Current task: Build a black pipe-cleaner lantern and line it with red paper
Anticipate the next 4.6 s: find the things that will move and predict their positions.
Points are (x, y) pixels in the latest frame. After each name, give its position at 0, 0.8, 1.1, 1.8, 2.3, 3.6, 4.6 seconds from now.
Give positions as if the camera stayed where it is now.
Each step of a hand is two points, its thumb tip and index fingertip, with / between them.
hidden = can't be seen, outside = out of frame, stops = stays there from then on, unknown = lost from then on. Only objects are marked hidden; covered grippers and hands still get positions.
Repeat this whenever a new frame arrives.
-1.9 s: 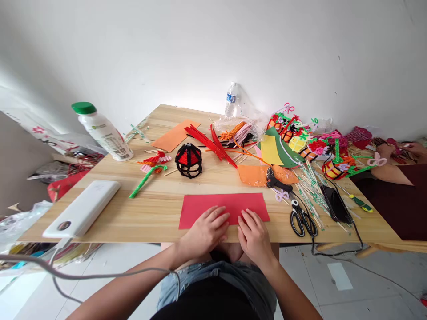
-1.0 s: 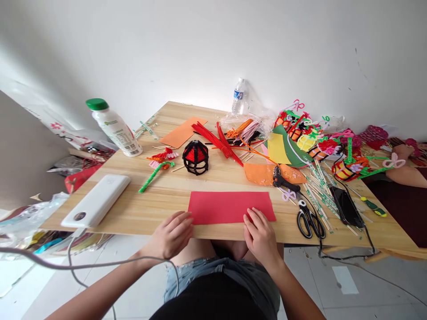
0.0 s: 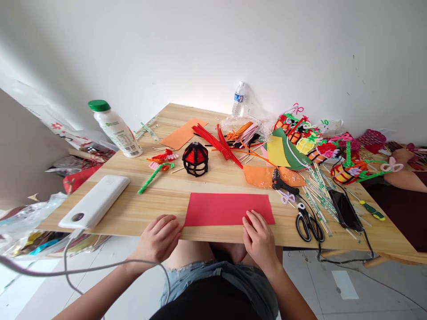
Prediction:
red paper sheet: (229, 209) (232, 208) (232, 208) (229, 209) (229, 209) (227, 209) (224, 220)
left hand: (179, 232)/(188, 227) (181, 234)/(192, 226) (182, 232)/(192, 227) (182, 231)/(191, 227) (181, 232)/(191, 226) (181, 193)/(187, 198) (204, 176)/(212, 164)
right hand: (247, 227)/(241, 218) (195, 238)/(195, 228) (198, 233)/(198, 228) (252, 229)/(241, 225) (274, 230)/(263, 225) (213, 207)/(215, 193) (220, 185)/(224, 189)

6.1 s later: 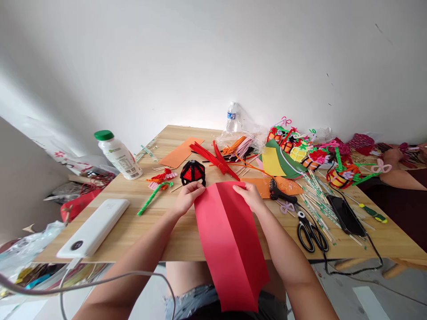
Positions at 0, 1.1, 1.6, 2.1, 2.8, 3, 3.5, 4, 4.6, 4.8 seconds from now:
red paper sheet: (232, 238) (230, 244) (229, 244) (229, 246) (234, 251) (234, 251) (234, 251) (233, 244) (229, 246) (230, 247)
left hand: (207, 188)/(202, 192) (210, 188)/(207, 192) (209, 188)/(207, 191) (210, 189)/(208, 192) (220, 194)/(218, 195) (219, 194)/(218, 196) (220, 193)/(218, 197) (214, 191)/(210, 197) stops
right hand: (233, 186)/(232, 186) (230, 187)/(229, 193) (229, 188)/(233, 198) (230, 188)/(233, 198) (219, 192)/(215, 191) (219, 193)/(217, 193) (219, 191)/(218, 193) (234, 187)/(235, 187) stops

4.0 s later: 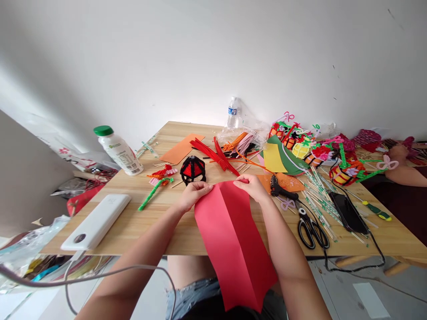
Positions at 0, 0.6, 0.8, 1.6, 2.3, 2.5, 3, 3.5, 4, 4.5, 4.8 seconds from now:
red paper sheet: (233, 240) (229, 242) (230, 242) (230, 241) (226, 227) (223, 219) (223, 215) (227, 218) (224, 216) (230, 218) (228, 219)
left hand: (214, 187)/(210, 193) (211, 184)/(210, 189) (213, 186)/(210, 190) (212, 185)/(209, 189) (211, 185)/(211, 183) (205, 179)/(204, 178) (197, 175)/(199, 180) (204, 179)/(204, 183) (197, 175)/(197, 182) (205, 181)/(205, 181) (199, 176)/(201, 178)
right hand: (234, 183)/(236, 183) (236, 181)/(237, 182) (236, 182)/(238, 183) (236, 181)/(237, 183) (246, 173)/(247, 172) (245, 173)/(241, 174) (241, 174)/(240, 182) (238, 176)/(235, 179) (242, 174)/(241, 183) (244, 175)/(242, 176) (244, 173)/(243, 179)

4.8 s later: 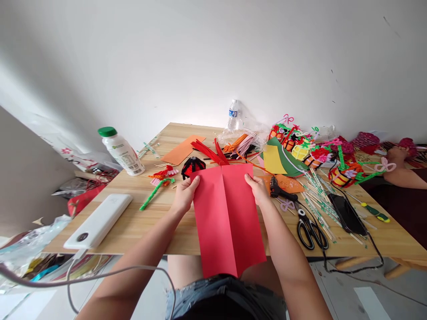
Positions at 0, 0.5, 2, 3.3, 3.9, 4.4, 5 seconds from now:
red paper sheet: (228, 219) (226, 222) (223, 227) (224, 227) (219, 231) (220, 222) (225, 218)
left hand: (200, 177)/(202, 178) (200, 176)/(200, 180) (204, 179)/(206, 180) (204, 178)/(204, 180) (204, 179)/(204, 181) (192, 174)/(197, 175) (204, 179)/(206, 185)
right hand: (245, 174)/(243, 179) (244, 174)/(242, 179) (244, 177)/(240, 177) (249, 175)/(250, 174) (272, 258)/(266, 258) (238, 184)/(239, 192) (247, 182)/(256, 193)

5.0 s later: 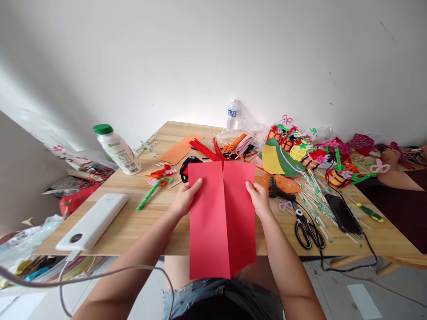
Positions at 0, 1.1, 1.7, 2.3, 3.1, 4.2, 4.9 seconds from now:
red paper sheet: (223, 218) (225, 218) (226, 220) (225, 224) (220, 216) (213, 199) (213, 192)
left hand: (203, 179)/(204, 185) (201, 179)/(203, 183) (203, 181)/(201, 184) (203, 180)/(205, 182) (212, 188)/(211, 187) (212, 189)/(212, 188) (208, 183)/(209, 181)
right hand: (246, 182)/(255, 193) (250, 183)/(260, 195) (249, 184)/(254, 194) (249, 184)/(259, 196) (256, 182)/(252, 183) (258, 181)/(254, 182) (248, 185)/(245, 187)

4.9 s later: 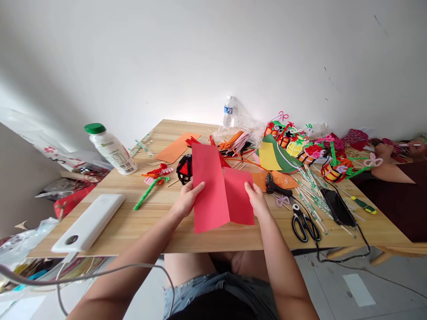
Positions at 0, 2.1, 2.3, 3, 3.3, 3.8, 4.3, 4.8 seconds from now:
red paper sheet: (211, 189) (206, 185) (211, 192) (210, 219) (210, 221) (221, 220) (223, 221) (224, 232)
left hand: (206, 181)/(206, 179) (193, 180)/(196, 175) (202, 182)/(206, 178) (210, 209)/(216, 208) (204, 214)/(209, 210) (209, 213)/(212, 209) (203, 254)/(211, 231) (198, 249)/(208, 246)

